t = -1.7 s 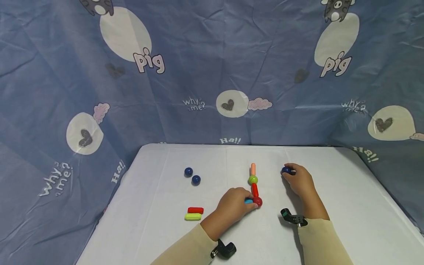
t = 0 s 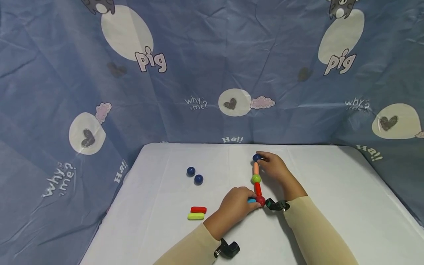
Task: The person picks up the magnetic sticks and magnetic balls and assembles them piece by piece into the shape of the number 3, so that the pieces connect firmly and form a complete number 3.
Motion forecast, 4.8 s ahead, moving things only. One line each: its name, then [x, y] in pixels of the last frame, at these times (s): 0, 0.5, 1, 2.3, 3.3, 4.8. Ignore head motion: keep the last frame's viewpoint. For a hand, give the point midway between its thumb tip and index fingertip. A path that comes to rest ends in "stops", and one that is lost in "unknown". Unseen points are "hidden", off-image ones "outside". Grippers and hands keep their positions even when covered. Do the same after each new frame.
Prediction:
red magnetic stick: [199, 210] [199, 210] [199, 210] [199, 210] [199, 210] [213, 192]
left hand: [254, 203] [254, 203] [254, 203] [230, 192] [192, 205] [206, 192]

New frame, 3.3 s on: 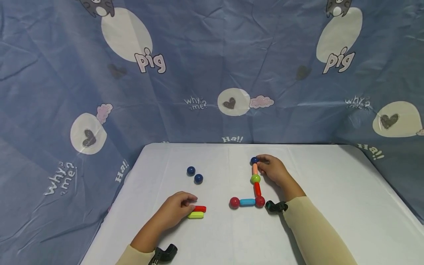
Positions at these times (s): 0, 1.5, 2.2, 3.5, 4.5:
red magnetic stick: [199, 208] [212, 191] [235, 174] [244, 165] [245, 164]
left hand: [192, 204] [206, 192] [228, 175] [237, 165] [238, 164]

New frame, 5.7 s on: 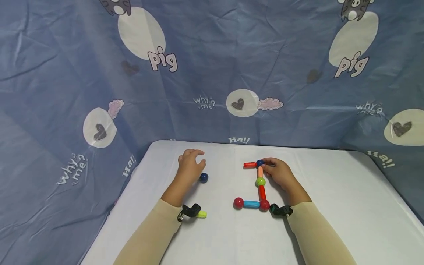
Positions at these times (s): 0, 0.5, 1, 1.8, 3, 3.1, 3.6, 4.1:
dark blue magnetic ball: [197, 169] [197, 169] [197, 169] [197, 168] [233, 166] [234, 165] [237, 166] [240, 164]
left hand: [201, 157] [193, 162] [194, 167] [195, 166] [231, 165] [232, 164] [234, 167] [236, 164]

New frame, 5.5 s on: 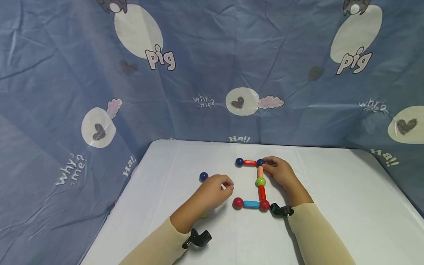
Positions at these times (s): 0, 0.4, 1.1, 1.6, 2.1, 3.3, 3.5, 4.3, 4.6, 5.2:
yellow-green magnetic stick: [201, 215] [201, 215] [201, 215] [201, 215] [199, 215] [211, 201] [217, 195] [233, 183] [238, 180] [247, 176]
left hand: [229, 187] [207, 199] [187, 207] [190, 215] [192, 218] [202, 203] [207, 197] [225, 184] [229, 181] [238, 177]
right hand: [258, 162] [260, 168] [256, 181] stops

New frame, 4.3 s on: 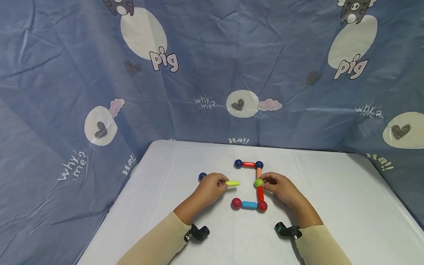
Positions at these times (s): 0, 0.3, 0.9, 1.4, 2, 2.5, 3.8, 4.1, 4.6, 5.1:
yellow-green magnetic stick: [232, 183] [237, 180] [246, 177] [249, 178] stops
left hand: [224, 185] [228, 182] [237, 177] [240, 178] [241, 178] [241, 178] [208, 171] [199, 171] [198, 174] [201, 176]

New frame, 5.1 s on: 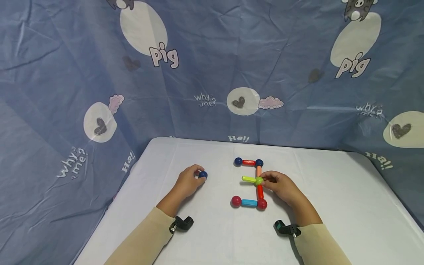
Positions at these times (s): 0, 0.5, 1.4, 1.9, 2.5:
dark blue magnetic ball: [203, 175] [208, 177] [232, 179] [237, 179] [238, 176]
left hand: [201, 174] [205, 176] [230, 179] [234, 178] [235, 175]

